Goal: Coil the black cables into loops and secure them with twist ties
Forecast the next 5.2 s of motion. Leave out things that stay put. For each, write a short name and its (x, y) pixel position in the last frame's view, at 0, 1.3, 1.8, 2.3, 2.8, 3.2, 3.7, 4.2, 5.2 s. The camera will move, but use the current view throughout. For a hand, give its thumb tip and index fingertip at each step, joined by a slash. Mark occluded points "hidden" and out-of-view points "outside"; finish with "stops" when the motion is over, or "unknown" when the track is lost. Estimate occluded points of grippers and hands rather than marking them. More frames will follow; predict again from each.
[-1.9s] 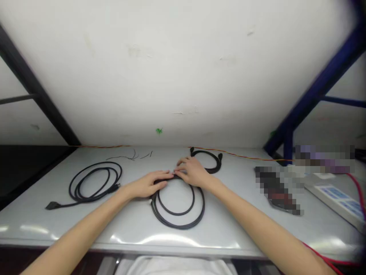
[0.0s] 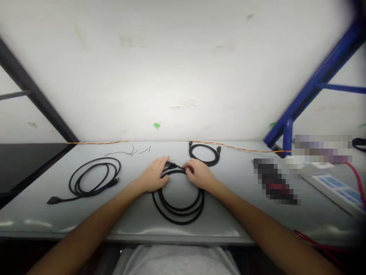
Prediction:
black cable with connectors: (178, 195) (179, 197) (179, 199) (179, 195) (175, 194) (176, 195) (174, 194) (176, 195) (170, 184)
left hand: (168, 176)/(172, 159) (175, 174)/(175, 167) (175, 175)/(175, 167) (172, 176)/(173, 172) (168, 175)/(165, 175) (168, 175)/(156, 179) (161, 181)/(161, 179) (161, 187)/(158, 189) (174, 204)/(178, 204)
right hand: (188, 168)/(183, 169) (178, 172)/(176, 169) (180, 172)/(178, 171) (186, 168)/(180, 168) (181, 174)/(178, 171) (182, 174)/(182, 175) (184, 177)/(181, 178) (182, 176)/(180, 174) (175, 206)/(170, 194)

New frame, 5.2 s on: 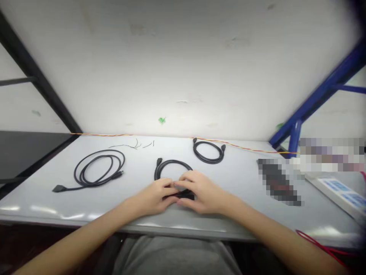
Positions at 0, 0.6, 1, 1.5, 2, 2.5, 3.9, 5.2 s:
black cable with connectors: (174, 179) (172, 181) (172, 180) (175, 183) (181, 185) (181, 189) (176, 192) (177, 182)
left hand: (177, 199)/(181, 198) (179, 203)/(179, 195) (180, 202)/(180, 194) (163, 206)/(170, 195) (134, 179)/(141, 178) (181, 212)/(180, 211) (178, 216)/(172, 216) (184, 212)/(191, 168)
right hand: (179, 201)/(174, 189) (192, 198)/(189, 196) (206, 190)/(201, 188) (170, 206)/(178, 202) (182, 209)/(191, 208) (181, 220)/(188, 208) (189, 218)/(189, 208) (182, 202)/(178, 203)

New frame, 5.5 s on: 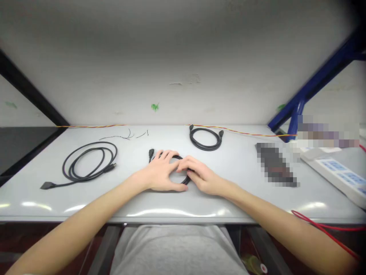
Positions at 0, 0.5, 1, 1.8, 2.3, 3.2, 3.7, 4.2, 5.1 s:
black cable with connectors: (171, 170) (172, 170) (171, 170) (168, 170) (173, 171) (173, 167) (177, 170) (177, 176) (177, 173)
left hand: (187, 190)/(188, 165) (184, 188)/(192, 168) (186, 184)/(190, 162) (150, 165)/(147, 163) (157, 165)/(153, 160) (144, 157)/(141, 159) (165, 171)/(168, 152) (164, 172)/(174, 163) (164, 172)/(180, 153)
right hand: (190, 172)/(179, 174) (197, 170)/(194, 171) (193, 158)/(189, 154) (184, 162)/(182, 160) (186, 161)/(185, 159) (191, 160)/(189, 159) (188, 159)/(187, 157) (187, 157)/(186, 159) (188, 154)/(189, 150)

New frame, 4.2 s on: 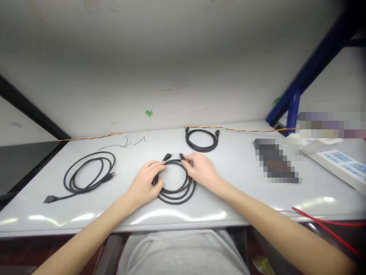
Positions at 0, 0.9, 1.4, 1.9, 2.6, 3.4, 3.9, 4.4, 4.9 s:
black cable with connectors: (174, 181) (175, 178) (174, 174) (172, 180) (169, 174) (168, 176) (168, 177) stops
left hand: (160, 178)/(169, 168) (161, 178)/(176, 158) (195, 194)/(187, 159) (191, 189)/(191, 171) (181, 183)/(188, 165) (184, 189)/(186, 164) (175, 172)/(173, 160) (154, 168)/(154, 163) (170, 162)/(171, 154)
right hand: (183, 161)/(183, 163) (183, 158)/(186, 154) (184, 156)/(182, 154) (186, 155)/(188, 160) (187, 156)/(188, 161) (191, 166)/(184, 164) (183, 168)/(173, 156) (182, 171)/(172, 161) (178, 167)/(169, 161)

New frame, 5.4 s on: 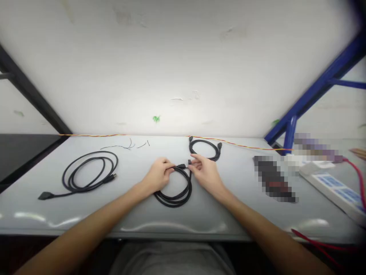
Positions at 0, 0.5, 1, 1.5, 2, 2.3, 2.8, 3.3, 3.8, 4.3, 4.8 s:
black cable with connectors: (173, 186) (172, 194) (173, 193) (176, 192) (175, 196) (175, 198) (173, 194) (175, 185) (177, 188) (178, 194) (177, 195)
left hand: (173, 169)/(178, 168) (176, 174)/(183, 174) (176, 172)/(173, 173) (170, 176)/(176, 170) (172, 174)/(178, 171) (173, 176)/(173, 175) (171, 175)/(166, 174) (170, 170)/(172, 169) (174, 193)/(177, 185) (178, 216)/(170, 215) (179, 216)/(169, 220)
right hand: (191, 166)/(188, 159) (185, 164)/(180, 163) (182, 179)/(179, 173) (182, 176)/(179, 168) (184, 193)/(176, 180) (183, 179)/(177, 175) (189, 177)/(180, 174) (197, 171)/(189, 167) (173, 205)/(180, 200) (181, 226)/(194, 217) (184, 201)/(184, 205)

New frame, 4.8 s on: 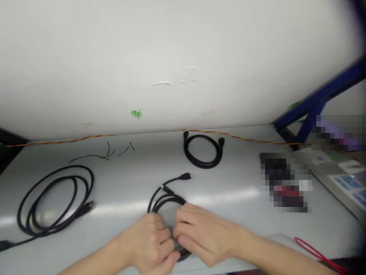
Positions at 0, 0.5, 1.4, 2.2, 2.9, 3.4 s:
black cable with connectors: (172, 224) (175, 221) (172, 222) (172, 222) (175, 219) (177, 208)
left hand: (175, 253)/(164, 260) (182, 250)/(171, 247) (169, 198)/(176, 189) (164, 196)/(171, 190) (169, 212)/(171, 196) (168, 227)/(169, 215)
right hand: (181, 239)/(181, 240) (184, 204)/(175, 198) (180, 201)/(175, 194) (179, 202)/(174, 189) (180, 196)/(180, 189) (183, 192)/(178, 182)

